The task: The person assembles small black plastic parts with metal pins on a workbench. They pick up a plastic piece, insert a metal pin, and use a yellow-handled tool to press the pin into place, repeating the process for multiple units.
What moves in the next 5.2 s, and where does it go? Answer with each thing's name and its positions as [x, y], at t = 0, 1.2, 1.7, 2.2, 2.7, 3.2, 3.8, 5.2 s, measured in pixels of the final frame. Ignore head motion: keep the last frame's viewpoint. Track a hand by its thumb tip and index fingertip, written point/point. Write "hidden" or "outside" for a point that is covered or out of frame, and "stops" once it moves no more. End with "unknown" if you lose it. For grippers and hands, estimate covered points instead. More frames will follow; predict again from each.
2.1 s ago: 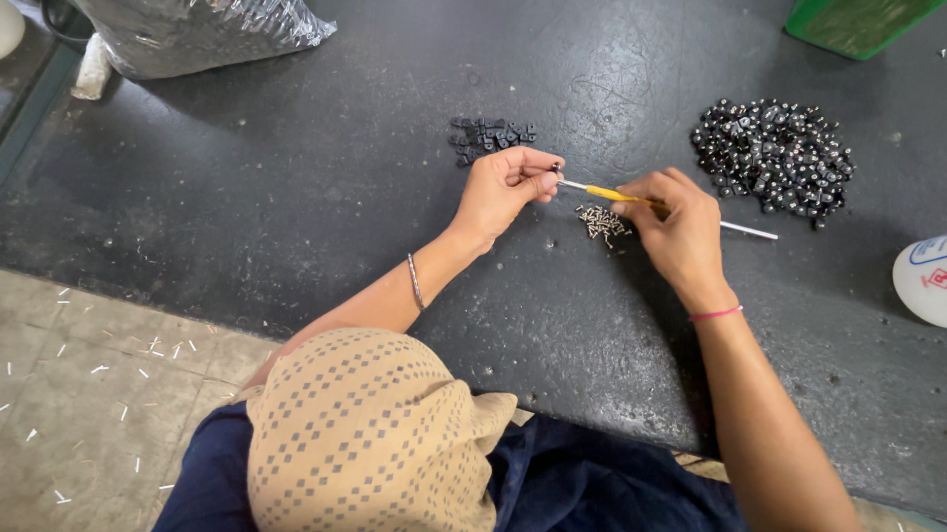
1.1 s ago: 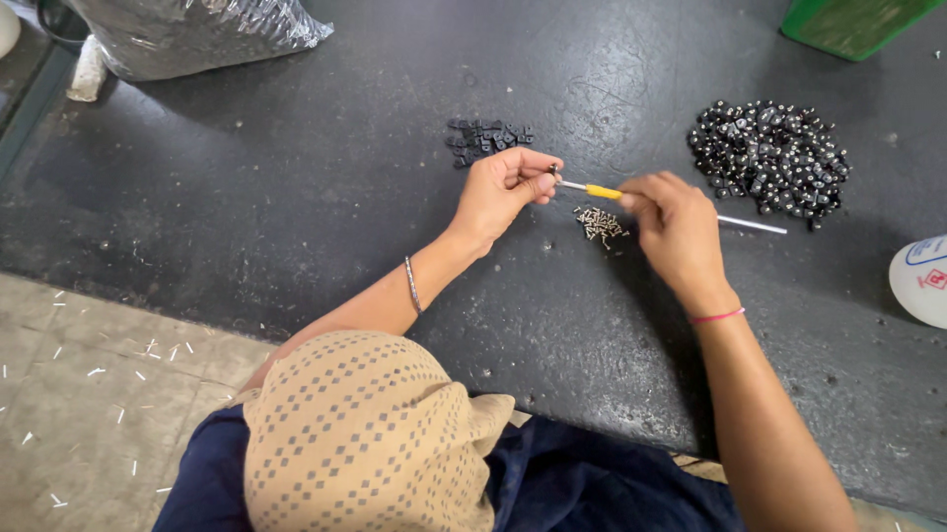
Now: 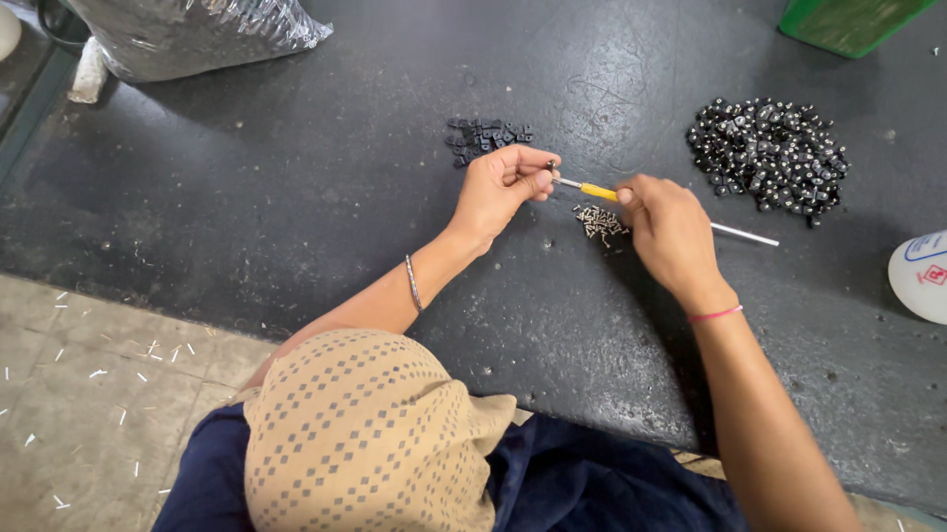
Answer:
yellow-handled metal tool: [667, 211] [668, 208] [678, 208] [664, 215] [692, 220] stops
small black plastic piece: [550, 168] [552, 169] [552, 173] [557, 173] [553, 171] [633, 173] hidden hidden
left hand: [548, 175]/[555, 162] [548, 174]/[556, 161] [550, 177]/[556, 165] [550, 179]/[557, 165] [544, 175]/[558, 154] [554, 186]/[554, 145] [477, 110]/[480, 98] [557, 184]/[561, 180]
right hand: [620, 193]/[626, 196] [615, 198]/[629, 184] [626, 197]/[626, 193] [630, 199]/[623, 195] [642, 181]/[645, 164] [651, 179]/[653, 168] [838, 147]/[837, 129] [618, 222]/[611, 209]

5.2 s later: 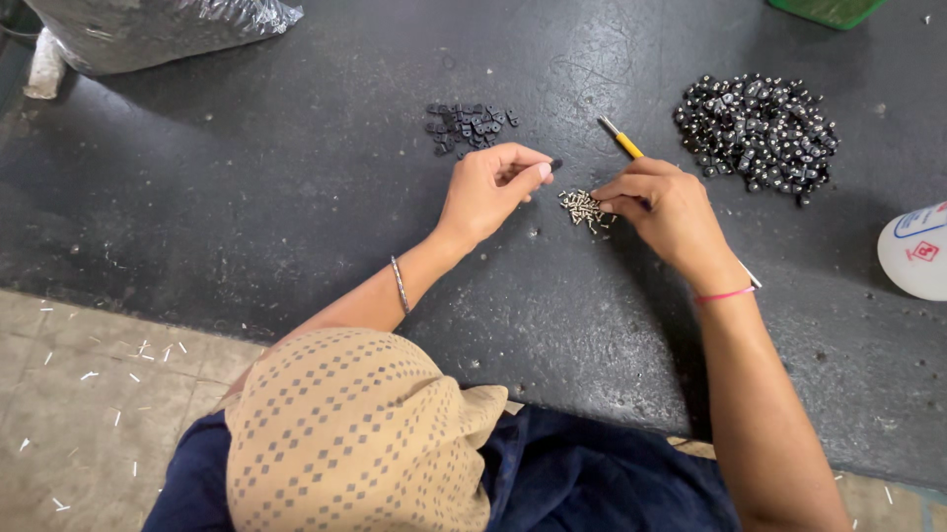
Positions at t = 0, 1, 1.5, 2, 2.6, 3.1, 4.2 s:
small black plastic piece: [555, 166] [571, 182] [574, 185] [573, 169] [550, 149] [554, 158] [569, 181]
left hand: [544, 170]/[548, 165] [560, 189]/[561, 184] [566, 193]/[569, 185] [561, 179]/[560, 170] [545, 159]/[554, 143] [549, 171]/[556, 153] [562, 191]/[563, 182]
right hand: [606, 207]/[599, 193] [582, 191]/[592, 180] [585, 192]/[585, 176] [607, 172]/[601, 155] [587, 181]/[573, 170] [587, 184]/[575, 176] [579, 186]/[587, 179]

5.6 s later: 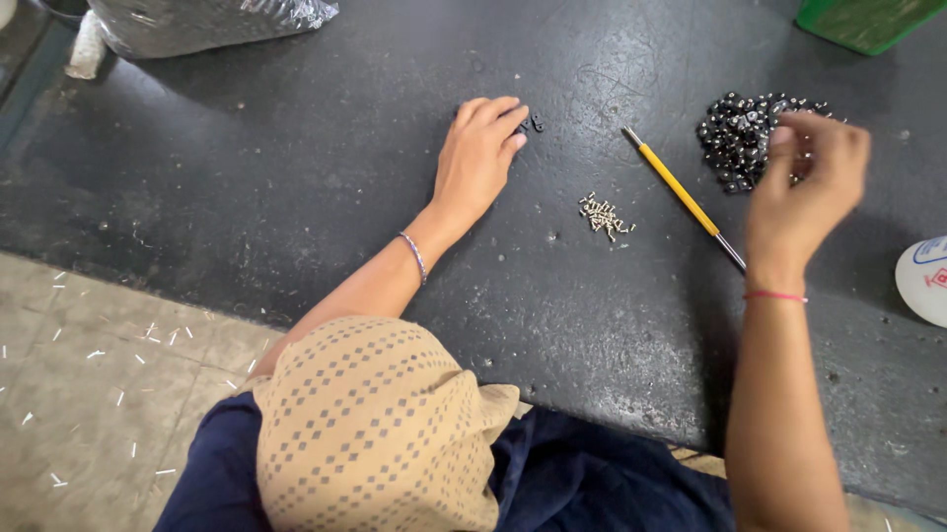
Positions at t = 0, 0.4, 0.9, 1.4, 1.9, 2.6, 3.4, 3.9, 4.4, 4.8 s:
small black plastic piece: hidden hidden hidden hidden [534, 157] [571, 165] [588, 183] stops
small black plastic piece: hidden hidden hidden [554, 141] [578, 160] stops
left hand: [520, 137]/[523, 108] [527, 150]/[526, 143] [520, 136]/[526, 121] [531, 154]/[543, 137] [528, 151]/[529, 148] [557, 170]/[555, 157] [579, 191]/[579, 184] stops
right hand: [784, 137]/[780, 129] [631, 189]/[623, 171] [596, 197]/[587, 188] [597, 199]/[586, 188] [600, 195]/[594, 191] [600, 196]/[601, 190] [595, 190]/[605, 184] [605, 189]/[608, 181] [614, 184]/[613, 167] [620, 181]/[621, 176]

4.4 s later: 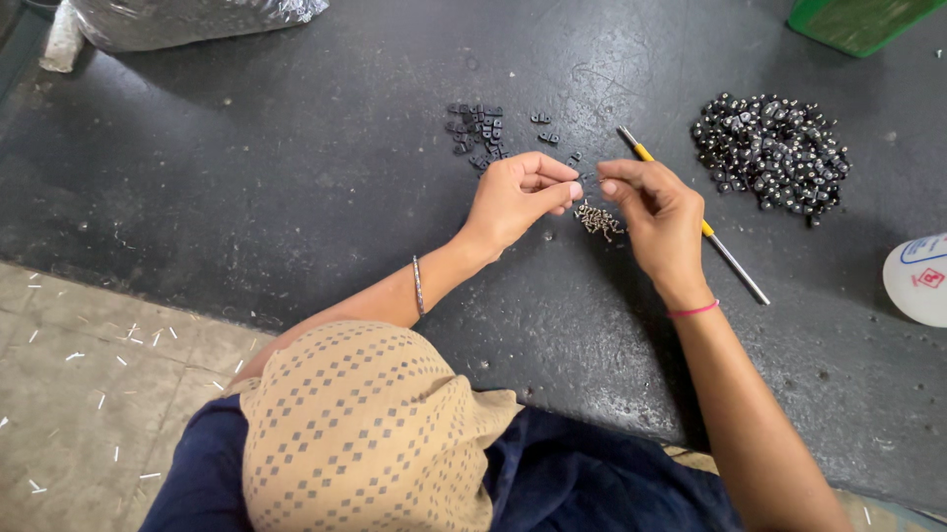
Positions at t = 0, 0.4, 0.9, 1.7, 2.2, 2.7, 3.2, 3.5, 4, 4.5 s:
small black plastic piece: [584, 180] [588, 183] [592, 187] [595, 195] [597, 200] [577, 158] [544, 177] [539, 178] hidden hidden
left hand: [573, 188]/[574, 179] [578, 194]/[577, 184] [582, 200]/[583, 189] [585, 203]/[587, 196] [587, 210]/[591, 201] [569, 170]/[561, 164] [546, 167]/[551, 159] [541, 158]/[548, 145] [567, 198]/[575, 150] [530, 146]/[520, 85]
right hand: [609, 184]/[608, 168] [614, 182]/[616, 176] [603, 189]/[608, 184] [606, 194]/[600, 183] [603, 197]/[606, 196] [618, 179]/[614, 165] [617, 187]/[612, 176] [625, 185]/[618, 174] [660, 170]/[666, 153] [569, 209]/[575, 180]

